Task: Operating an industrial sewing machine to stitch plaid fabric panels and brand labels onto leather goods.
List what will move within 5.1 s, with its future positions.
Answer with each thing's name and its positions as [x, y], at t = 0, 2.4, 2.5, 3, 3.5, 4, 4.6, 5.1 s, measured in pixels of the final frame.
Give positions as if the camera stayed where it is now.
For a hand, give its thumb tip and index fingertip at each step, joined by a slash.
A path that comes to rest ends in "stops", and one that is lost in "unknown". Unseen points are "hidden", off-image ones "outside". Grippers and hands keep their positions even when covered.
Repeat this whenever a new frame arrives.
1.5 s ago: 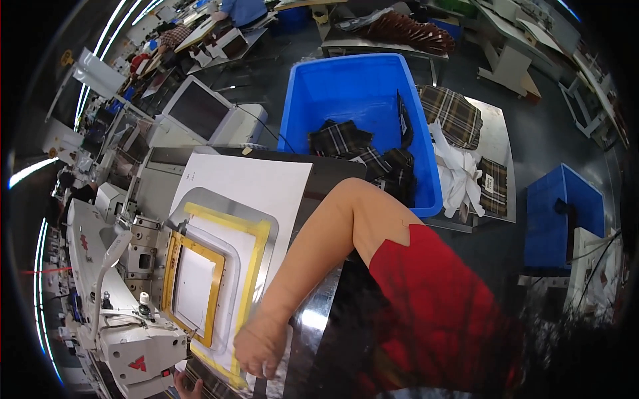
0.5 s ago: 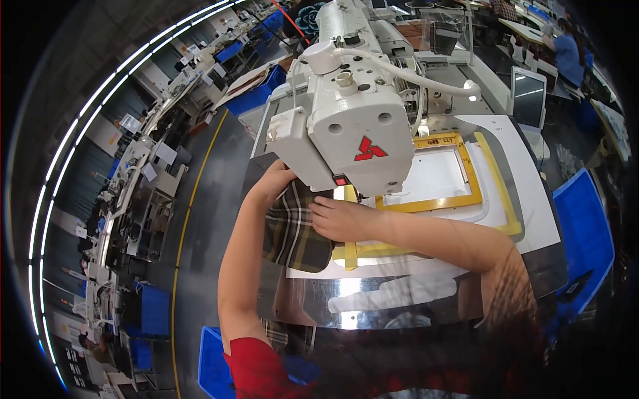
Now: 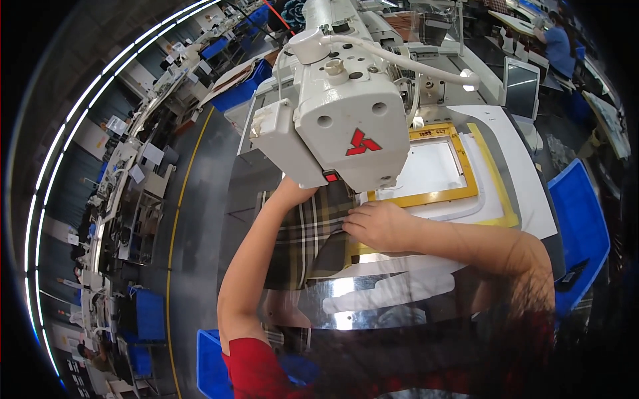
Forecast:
plaid fabric panel: [312, 234] [422, 175] stops
plaid pocket piece with brand label: hidden hidden hidden hidden hidden hidden [530, 240] [570, 183]
left hand: [325, 177]/[323, 167] [371, 251]/[373, 225] [385, 267]/[390, 234] [388, 265]/[391, 230] [384, 269]/[388, 236] [364, 253]/[368, 230] [353, 239]/[351, 224] [433, 274]/[445, 250]
right hand: [358, 236]/[349, 227] [464, 230]/[461, 211] [459, 243]/[455, 222] [455, 246]/[456, 218] [449, 248]/[455, 221] [575, 167]/[572, 161] [543, 248]/[545, 252] [585, 198]/[578, 187]

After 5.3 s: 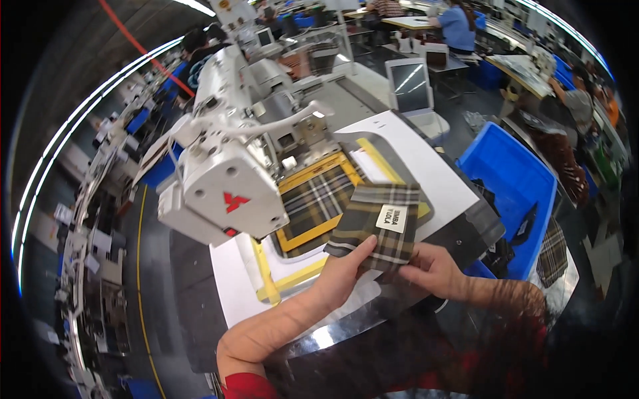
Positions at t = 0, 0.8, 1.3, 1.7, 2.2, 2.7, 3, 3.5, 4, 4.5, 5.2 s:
plaid pocket piece with brand label: [377, 224] [338, 193] [314, 203] [329, 196] [328, 197] [331, 196] [334, 193] [331, 194] [320, 214] [317, 219] [322, 208]
left hand: [370, 237]/[377, 229] [262, 245]/[264, 240] [281, 223]/[279, 204] [286, 224]/[284, 209] [283, 225]/[284, 211] [281, 226]/[285, 216] [282, 226]/[286, 216] [277, 227]/[283, 217] [273, 224]/[279, 211] [272, 224]/[267, 219] [299, 241]/[296, 221]
right hand: [404, 265]/[389, 256] [354, 170]/[357, 172] [329, 190]/[332, 185] [314, 244]/[303, 233] [314, 248]/[299, 240] [314, 246]/[299, 238] [313, 241]/[305, 235] [314, 242]/[306, 237] [299, 218]/[294, 208] [302, 224]/[293, 210] [354, 192]/[345, 177]

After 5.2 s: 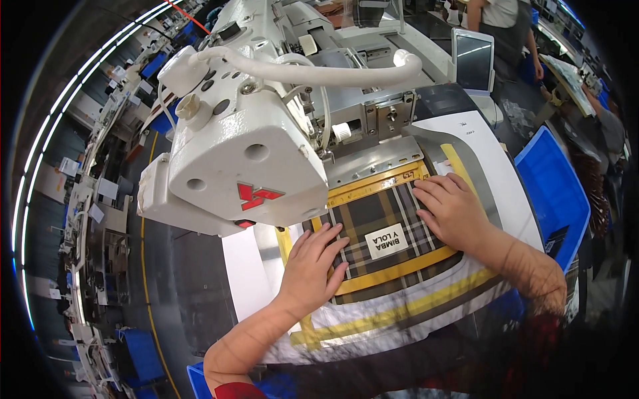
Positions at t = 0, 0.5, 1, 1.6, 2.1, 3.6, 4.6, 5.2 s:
left hand: [343, 265]/[344, 239] [345, 263]/[348, 238] [341, 264]/[347, 240] [372, 254]/[370, 223] [398, 245]/[397, 212] [407, 238]/[407, 230] [416, 240]/[413, 235] [414, 263]/[428, 247]
right hand: [423, 213]/[417, 192] [424, 212]/[418, 191] [422, 213]/[417, 192] [417, 219]/[416, 197] [425, 220]/[417, 202] [431, 224]/[425, 223] [428, 229]/[430, 225] [440, 239]/[437, 234]

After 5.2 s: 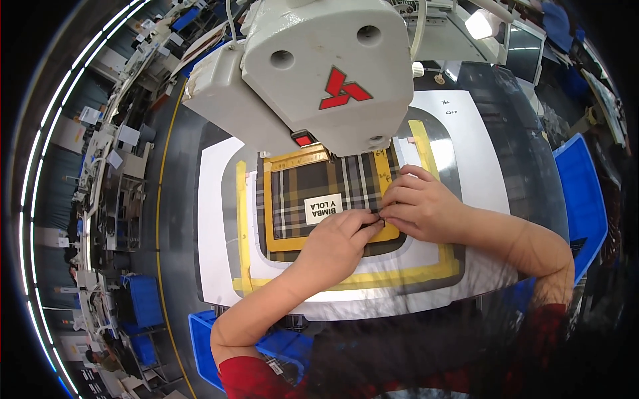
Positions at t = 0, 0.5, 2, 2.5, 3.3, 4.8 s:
plaid fabric panel: [285, 255] [285, 255] [285, 255] [285, 255] [285, 255] [334, 236]
plaid pocket piece with brand label: [324, 195] [319, 190] [316, 202] [300, 210] [320, 198] hidden
white backing strip: hidden hidden [371, 326] [371, 326] [357, 306] hidden
left hand: [361, 238]/[377, 224] [362, 215]/[374, 196] [362, 241]/[364, 214] [362, 236]/[358, 206] [370, 312]/[390, 294] [359, 278]/[375, 232]
right hand: [392, 219]/[389, 213] [391, 242]/[385, 227] [387, 227]/[382, 218] [394, 203]/[390, 198] [394, 201]/[392, 192] [410, 289]/[414, 283]

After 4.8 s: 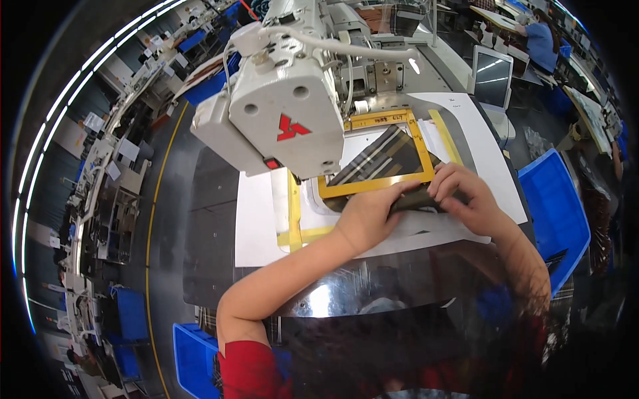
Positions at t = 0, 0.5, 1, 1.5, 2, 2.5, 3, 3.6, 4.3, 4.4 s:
plaid fabric panel: [384, 170] [155, 329] hidden hidden hidden hidden hidden hidden hidden hidden
white backing strip: [440, 230] [440, 230] [440, 230] [367, 226] [366, 219] [366, 219] [366, 219] [398, 218] [368, 228] [372, 231]
white backing strip: hidden [384, 246] [384, 246] [384, 246] [384, 246] [384, 246] [384, 246] [384, 246] [403, 257] [400, 255]
left hand: [395, 221]/[406, 178] [150, 360]/[142, 346] [244, 282]/[237, 262] [369, 230]/[362, 235] [329, 204]/[325, 206] [350, 226]/[348, 198] [351, 229]/[347, 196] [353, 242]/[358, 213] [350, 251]/[355, 230] [348, 260]/[353, 239]
right hand: [440, 201]/[442, 197] [410, 232]/[407, 226] [397, 241]/[391, 233] [384, 231]/[381, 218] [366, 205]/[374, 201] [348, 188]/[358, 183] [387, 181]/[400, 177] [451, 218]/[455, 204] [392, 235]/[395, 226] [389, 228]/[393, 218]

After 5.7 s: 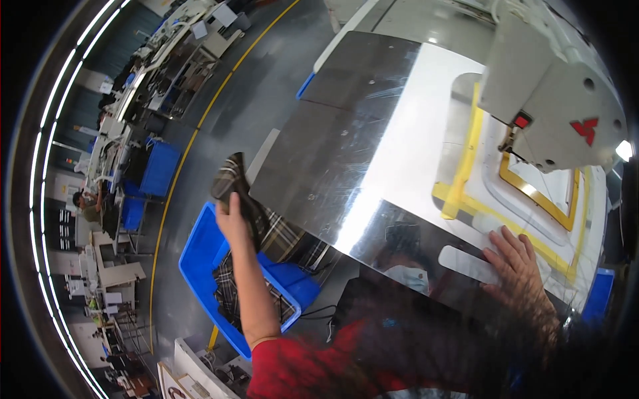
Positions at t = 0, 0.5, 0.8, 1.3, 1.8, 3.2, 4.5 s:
plaid fabric panel: [238, 192] [379, 169] [380, 173] [417, 174] [505, 199] [534, 173] [533, 179]
left hand: [240, 193]/[239, 190] [432, 156]/[424, 149] [439, 139]/[440, 116] [455, 113]/[461, 98] [460, 119]/[467, 109] [469, 230]/[489, 202] [465, 222]/[477, 196]
right hand: [489, 285]/[488, 248] [478, 291]/[478, 259] [470, 224]/[455, 198] [476, 213]/[470, 190] [552, 250]/[551, 234] [532, 253]/[541, 242] [525, 256]/[537, 247]

